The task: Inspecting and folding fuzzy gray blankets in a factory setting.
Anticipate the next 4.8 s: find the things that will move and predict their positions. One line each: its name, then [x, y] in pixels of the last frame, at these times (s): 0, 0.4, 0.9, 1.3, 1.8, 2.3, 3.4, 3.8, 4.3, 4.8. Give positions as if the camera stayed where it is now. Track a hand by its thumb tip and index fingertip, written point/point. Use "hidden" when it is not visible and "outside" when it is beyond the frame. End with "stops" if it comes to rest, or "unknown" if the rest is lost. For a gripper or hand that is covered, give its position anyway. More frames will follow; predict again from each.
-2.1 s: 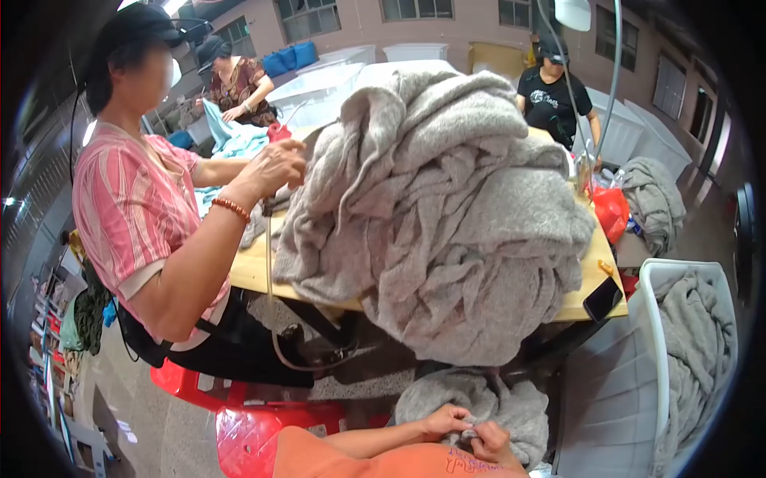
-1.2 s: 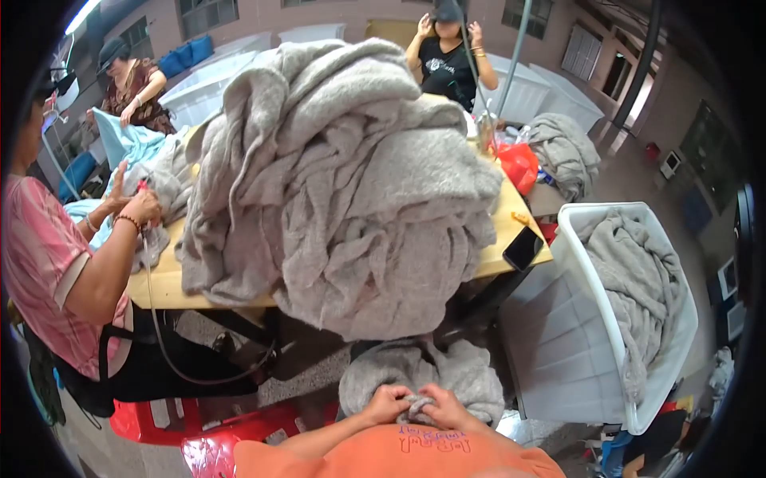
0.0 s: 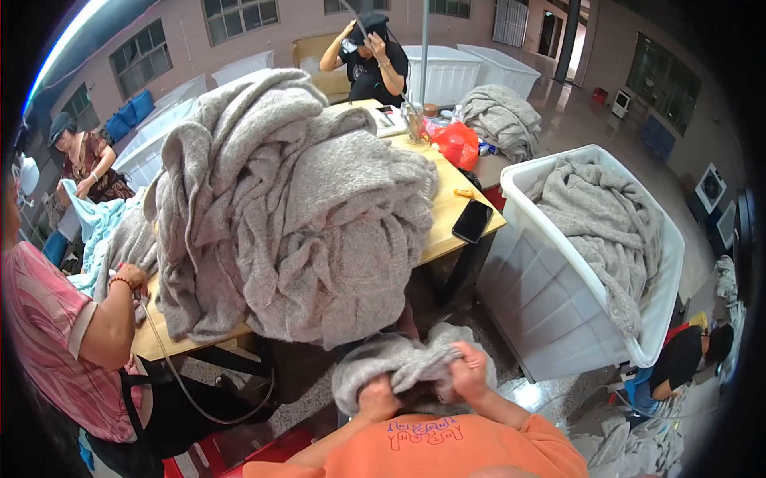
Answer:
fuzzy gray knit garment: [413, 368] [416, 369] [418, 389] [414, 371] [412, 373] [413, 370] [369, 378] [386, 372] [398, 370] [393, 367]
left hand: [402, 385]/[395, 365] [356, 359]/[343, 338] [394, 375]/[396, 367] [381, 385]/[384, 388] [381, 388]/[383, 385] [407, 396]/[408, 395] [404, 370]/[403, 366] [411, 383]/[404, 381] [417, 378]/[411, 378] [410, 383]/[408, 380]
right hand: [453, 358]/[443, 353] [549, 359]/[540, 358] [516, 349]/[513, 346] [443, 358]/[447, 357] [445, 357]/[449, 354] [457, 353]/[460, 350] [418, 371]/[418, 367] [463, 354]/[455, 345] [421, 387]/[421, 382] [417, 385]/[417, 381]

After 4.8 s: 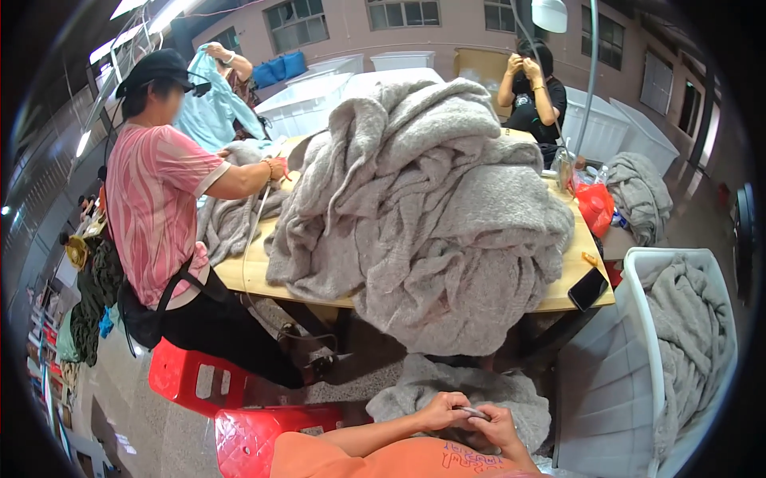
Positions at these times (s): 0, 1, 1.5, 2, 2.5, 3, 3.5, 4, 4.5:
fuzzy gray knit garment: [461, 394] [466, 399] [454, 399] [459, 404] [487, 412] [486, 407] [495, 404] [528, 427] [531, 430]
left hand: [468, 415]/[466, 412] [465, 413]/[464, 412] [461, 416]/[459, 413] [445, 428]/[443, 425] [445, 395]/[445, 400] [448, 398]/[452, 397] [457, 392]/[459, 392] [471, 417]/[471, 419] [478, 414]/[481, 419]
right hand: [472, 420]/[474, 417] [467, 416]/[465, 416] [471, 417]/[468, 420] [456, 429]/[461, 429] [494, 446]/[513, 427] [488, 422]/[500, 405] [517, 440]/[519, 425] [475, 439]/[482, 440] [476, 431]/[482, 430]

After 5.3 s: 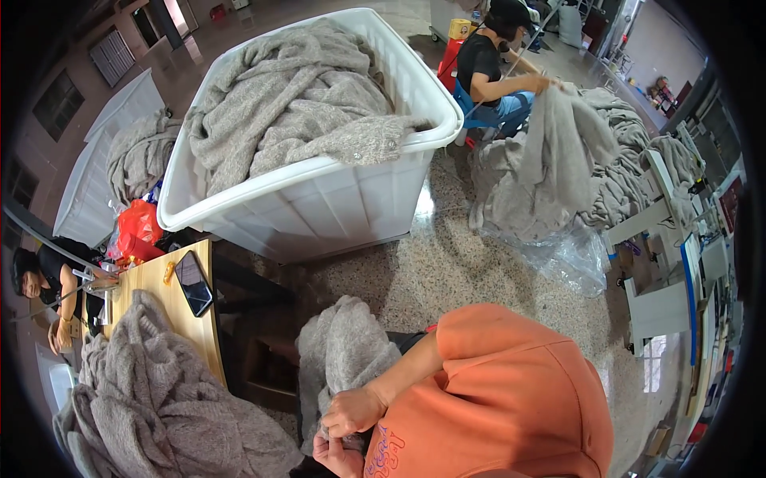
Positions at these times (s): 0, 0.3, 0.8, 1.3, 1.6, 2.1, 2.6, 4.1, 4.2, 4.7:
fuzzy gray knit garment: [345, 358] [344, 361] [345, 360] [337, 375] [327, 388] [320, 396] [331, 375] [313, 418] [315, 418] [319, 429]
left hand: [334, 429]/[335, 428] [331, 435]/[329, 431] [338, 436]/[337, 433] [335, 427]/[337, 427] [328, 420]/[331, 420] [328, 431]/[328, 431] [338, 436]/[337, 437] [347, 457]/[338, 461] [352, 458]/[342, 461] outside
right hand: [345, 433]/[344, 429] [342, 432]/[339, 429] [350, 426]/[343, 425] [352, 421]/[351, 420] [340, 410]/[341, 408] [337, 420]/[336, 416] [342, 425]/[345, 426] [360, 440]/[349, 440] [366, 438]/[351, 440] [380, 451]/[365, 452]

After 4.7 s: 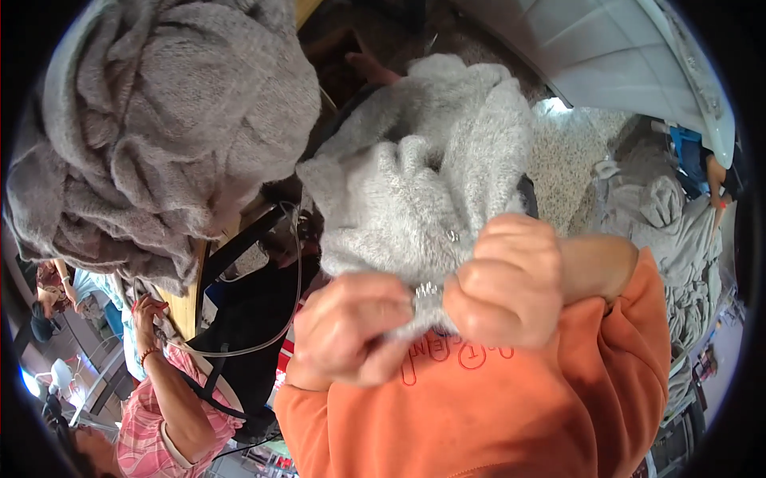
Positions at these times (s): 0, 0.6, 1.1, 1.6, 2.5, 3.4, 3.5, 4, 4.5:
fuzzy gray knit garment: [419, 185] [411, 164] [399, 163] [399, 159] [412, 144] stops
left hand: [403, 315]/[398, 312] [398, 267]/[402, 269] [405, 260]/[407, 259] [406, 253]/[407, 258] [394, 195]/[396, 196] [365, 193]/[371, 196] [357, 193]/[363, 196] [379, 210]/[381, 218] [398, 202]/[398, 203]
right hand: [464, 295]/[460, 287] [446, 251]/[429, 232] [443, 253]/[437, 257] [438, 240]/[418, 229] [408, 206]/[417, 203] [431, 175]/[419, 137] [446, 168]/[437, 126] [471, 148]/[447, 133] [433, 237]/[420, 235]

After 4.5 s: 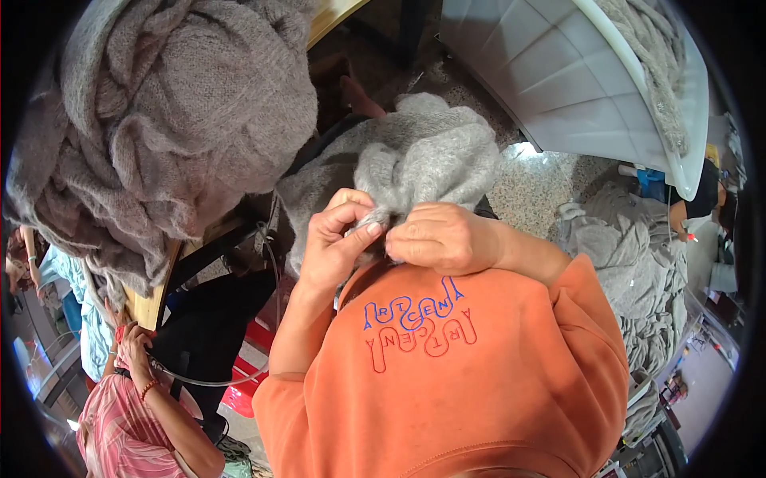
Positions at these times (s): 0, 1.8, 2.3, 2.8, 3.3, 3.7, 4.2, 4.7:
fuzzy gray knit garment: [395, 170] [385, 172] [380, 166] [379, 169] [377, 173] [386, 170] [390, 161] [392, 167]
left hand: [378, 220]/[378, 222] [366, 212]/[360, 216] [352, 212]/[352, 210] [376, 219]/[371, 215] [331, 212]/[332, 201] [357, 219]/[356, 218] [353, 211]/[359, 217] [324, 200]/[332, 204]
right hand: [408, 255]/[397, 251] [394, 225]/[392, 218] [374, 207]/[377, 202] [396, 224]/[391, 216] [422, 181]/[405, 158] [371, 219]/[372, 217] [394, 199]/[379, 187] [437, 169]/[424, 156]

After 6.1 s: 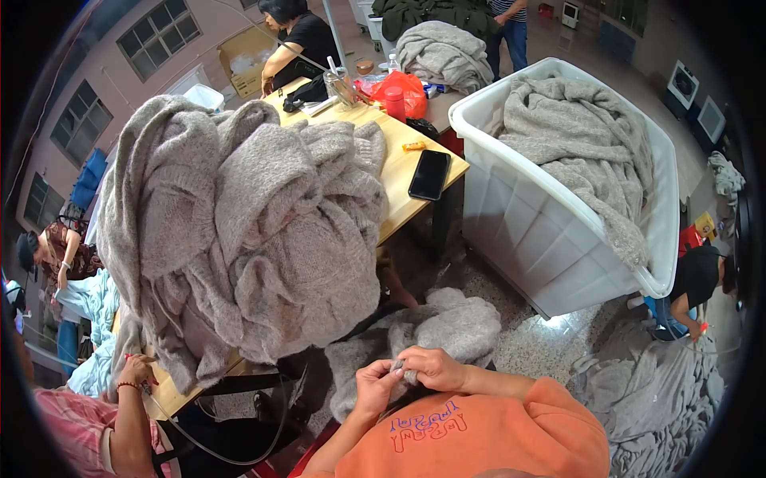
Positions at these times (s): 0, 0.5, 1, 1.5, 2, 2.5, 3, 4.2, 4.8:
fuzzy gray knit garment: [413, 344] [414, 347] [410, 340] [407, 358] [402, 356] [398, 362] [401, 361] [421, 357] [412, 359]
left hand: [401, 370]/[402, 367] [400, 373]/[399, 370] [394, 366]/[397, 365] [358, 357]/[362, 356] [415, 374]/[390, 358] [322, 374]/[323, 364] [329, 424]/[328, 418] [366, 400]/[336, 370] [339, 381]/[332, 370]
right hand: [416, 370]/[405, 367] [415, 372]/[406, 369] [414, 363]/[414, 359] [441, 354]/[427, 344] [392, 337]/[398, 348] [420, 324]/[426, 322] [432, 370]/[424, 352] [503, 339]/[508, 324] [489, 330]/[484, 320]

